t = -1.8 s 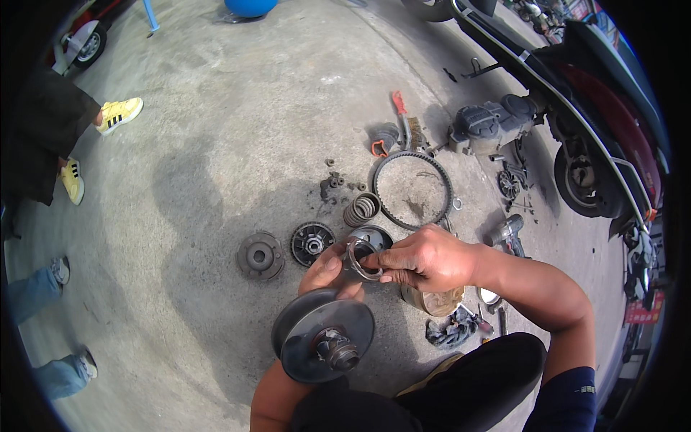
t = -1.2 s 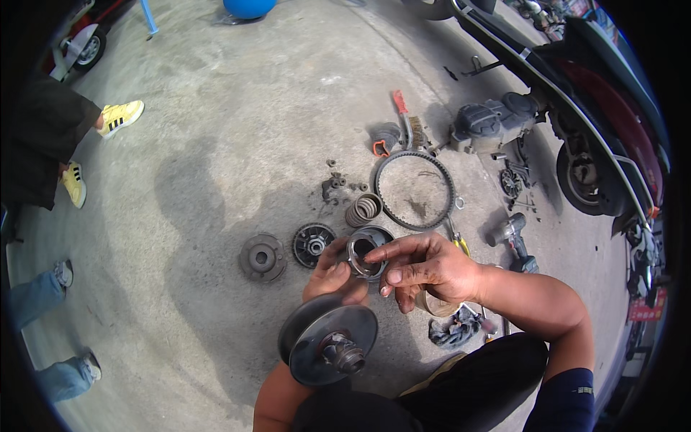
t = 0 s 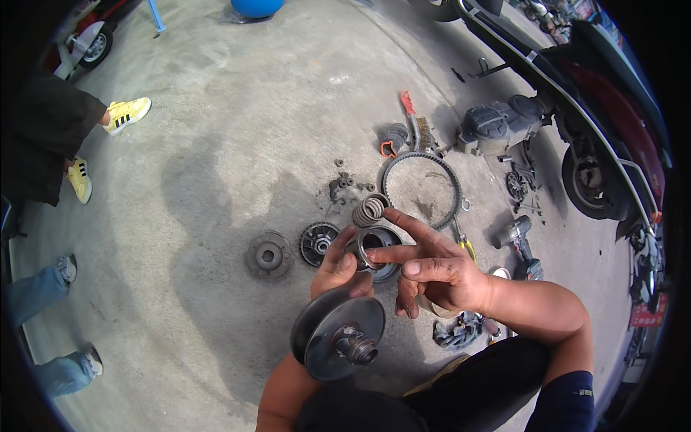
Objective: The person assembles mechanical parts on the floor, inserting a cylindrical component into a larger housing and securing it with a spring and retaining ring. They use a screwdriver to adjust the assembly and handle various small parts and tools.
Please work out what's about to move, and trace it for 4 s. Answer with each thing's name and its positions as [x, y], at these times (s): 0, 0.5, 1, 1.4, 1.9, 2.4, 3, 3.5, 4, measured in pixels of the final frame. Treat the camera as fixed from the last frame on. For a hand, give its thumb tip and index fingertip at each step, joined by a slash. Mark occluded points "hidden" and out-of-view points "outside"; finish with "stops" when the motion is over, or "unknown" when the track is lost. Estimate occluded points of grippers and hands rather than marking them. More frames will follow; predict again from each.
steel double-disc pulley with hub: [339, 334] [341, 333] [339, 333] [335, 333] [332, 335] [329, 334] [332, 339] [333, 334] [322, 329]
flanged metal sleeve: [369, 251] [367, 254] [366, 253] [362, 252] [365, 247] [359, 248] [366, 253] [355, 246] [325, 236]
left hand: [341, 251]/[353, 235] [343, 240]/[365, 245] [338, 241]/[370, 252] [322, 242]/[365, 246] [336, 254]/[347, 234] [334, 255]/[336, 232] [342, 260]/[348, 236] [333, 245]/[349, 237] [308, 245]/[348, 233]
right hand: [411, 271]/[390, 217] [403, 273]/[380, 228] [398, 283]/[374, 264] [397, 278]/[372, 246] [385, 294]/[366, 252] [388, 306]/[365, 250] [401, 298]/[370, 267] [396, 276]/[362, 248] [369, 243]/[392, 181]

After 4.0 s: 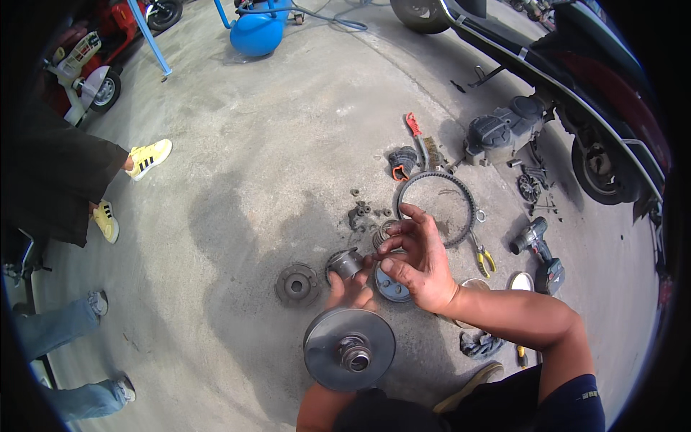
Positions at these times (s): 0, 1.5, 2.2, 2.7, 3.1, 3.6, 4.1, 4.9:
steel double-disc pulley with hub: [350, 349] [356, 341] [343, 338] [336, 328] [337, 327] [356, 330] [338, 329] [344, 349]
flanged metal sleeve: [347, 265] [354, 262] [343, 261] [336, 253] [333, 250] [360, 241] [378, 234] [422, 300]
left hand: [332, 274]/[367, 259] [337, 265]/[379, 262] [323, 266]/[360, 263] [318, 256]/[356, 257] [313, 255]/[353, 252] [343, 249]/[368, 247] [322, 266]/[340, 277] [318, 310]/[343, 324]
right hand: [385, 267]/[402, 207] [358, 274]/[391, 194] [411, 191]/[423, 145] [402, 177]/[399, 138] [409, 167]/[397, 136] [356, 239]/[363, 223] [379, 254]/[378, 214] [452, 300]/[405, 284]

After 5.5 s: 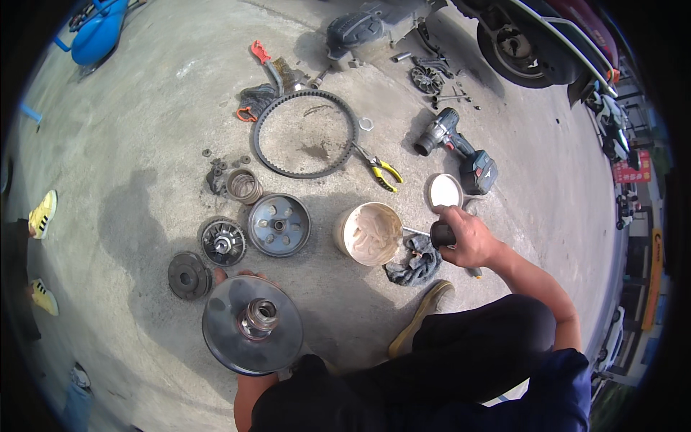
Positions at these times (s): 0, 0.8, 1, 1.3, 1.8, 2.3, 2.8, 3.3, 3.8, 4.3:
steel double-disc pulley with hub: [254, 324] [268, 300] [283, 312] [296, 319] [299, 320] [299, 318] [297, 316] [300, 316] [275, 315] [278, 315]
flanged metal sleeve: [443, 233] hidden hidden hidden hidden hidden hidden hidden [422, 263] [422, 263]
left hand: [214, 284]/[236, 263] [297, 252]/[279, 225] [287, 283]/[267, 249] [256, 251]/[288, 261] [250, 245]/[299, 266] [254, 246]/[315, 258] [249, 247]/[274, 283] [250, 246]/[283, 279] [222, 253]/[269, 267] [250, 268]/[271, 255]
right hand: [444, 248]/[434, 207] [402, 269]/[391, 211] [399, 293]/[364, 247] [363, 339]/[305, 306] [352, 344]/[294, 311] [360, 342]/[303, 321] [364, 332]/[297, 302] [371, 300]/[301, 293] [420, 241]/[386, 214] [420, 240]/[395, 228]

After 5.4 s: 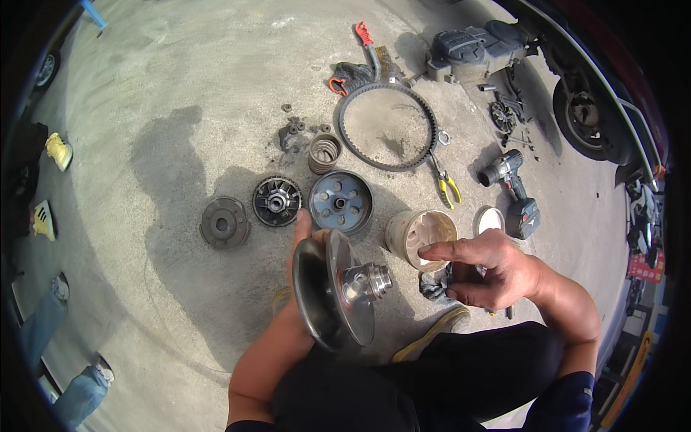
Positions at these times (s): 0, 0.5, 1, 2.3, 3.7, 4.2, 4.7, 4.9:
steel double-disc pulley with hub: [337, 288] [339, 292] [342, 292] [314, 275] [321, 256] [322, 258] stops
left hand: [299, 211]/[331, 251] [304, 219]/[334, 254] [306, 215]/[333, 250] [306, 229]/[341, 221] [362, 269]/[354, 231] [361, 262]/[359, 240] [358, 254]/[360, 233] [359, 252]/[358, 236]
right hand: [458, 290]/[422, 254] [423, 288]/[364, 270] [420, 275]/[385, 260] [411, 268]/[393, 216] [401, 258]/[353, 283] [406, 270]/[355, 271] [409, 271]/[355, 263] [409, 275]/[355, 265]

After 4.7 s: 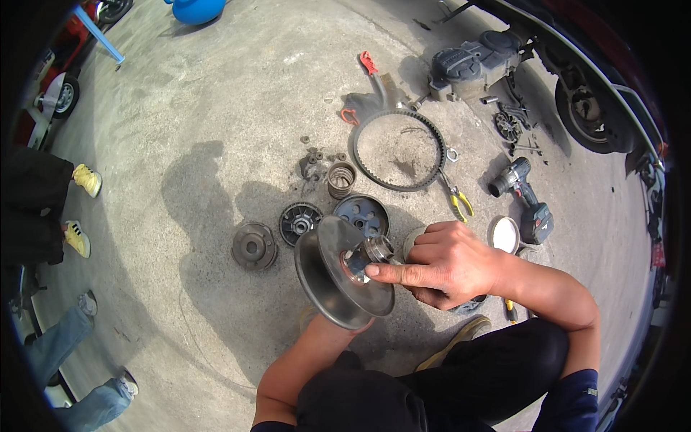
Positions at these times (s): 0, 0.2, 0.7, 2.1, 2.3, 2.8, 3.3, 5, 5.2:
steel double-disc pulley with hub: [344, 271] [346, 271] [344, 271] [343, 271] [331, 272] [306, 297] [293, 331] [290, 351] [290, 351]
left hand: [373, 266]/[375, 248] [374, 264]/[373, 251] [361, 263]/[366, 250] [381, 277]/[376, 245] [339, 257]/[350, 225] [236, 271]/[307, 238] [252, 352]/[292, 283] [300, 318]/[279, 327] [298, 315]/[278, 326]
right hand: [420, 280]/[369, 272] [421, 283]/[369, 274] [425, 291]/[382, 287] [430, 291]/[402, 288] [432, 280]/[410, 258] [437, 290]/[386, 234] [424, 363]/[347, 288] [409, 333]/[335, 306] [413, 323]/[340, 305]

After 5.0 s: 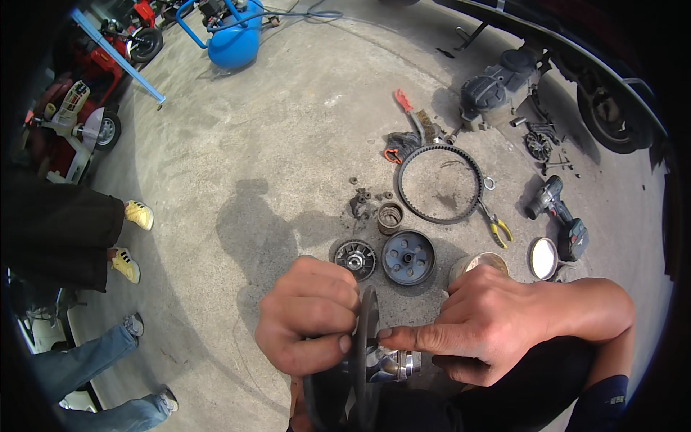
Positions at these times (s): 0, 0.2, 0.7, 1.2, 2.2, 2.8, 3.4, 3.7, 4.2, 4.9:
left hand: [362, 339]/[347, 345] [360, 336]/[346, 344] [363, 338]/[348, 345] [360, 340]/[346, 346] [363, 337]/[349, 342] [351, 361]/[345, 337] [335, 375]/[351, 332] [333, 378]/[348, 335] [337, 371]/[344, 337] [309, 407]/[344, 338]
right hand: [451, 351]/[389, 329] [454, 342]/[395, 327] [452, 352]/[394, 330] [443, 373]/[376, 337] [452, 336]/[394, 318] [430, 377]/[379, 337] [429, 387]/[373, 357] [444, 367]/[383, 336] [448, 356]/[387, 339] [441, 339]/[390, 315]

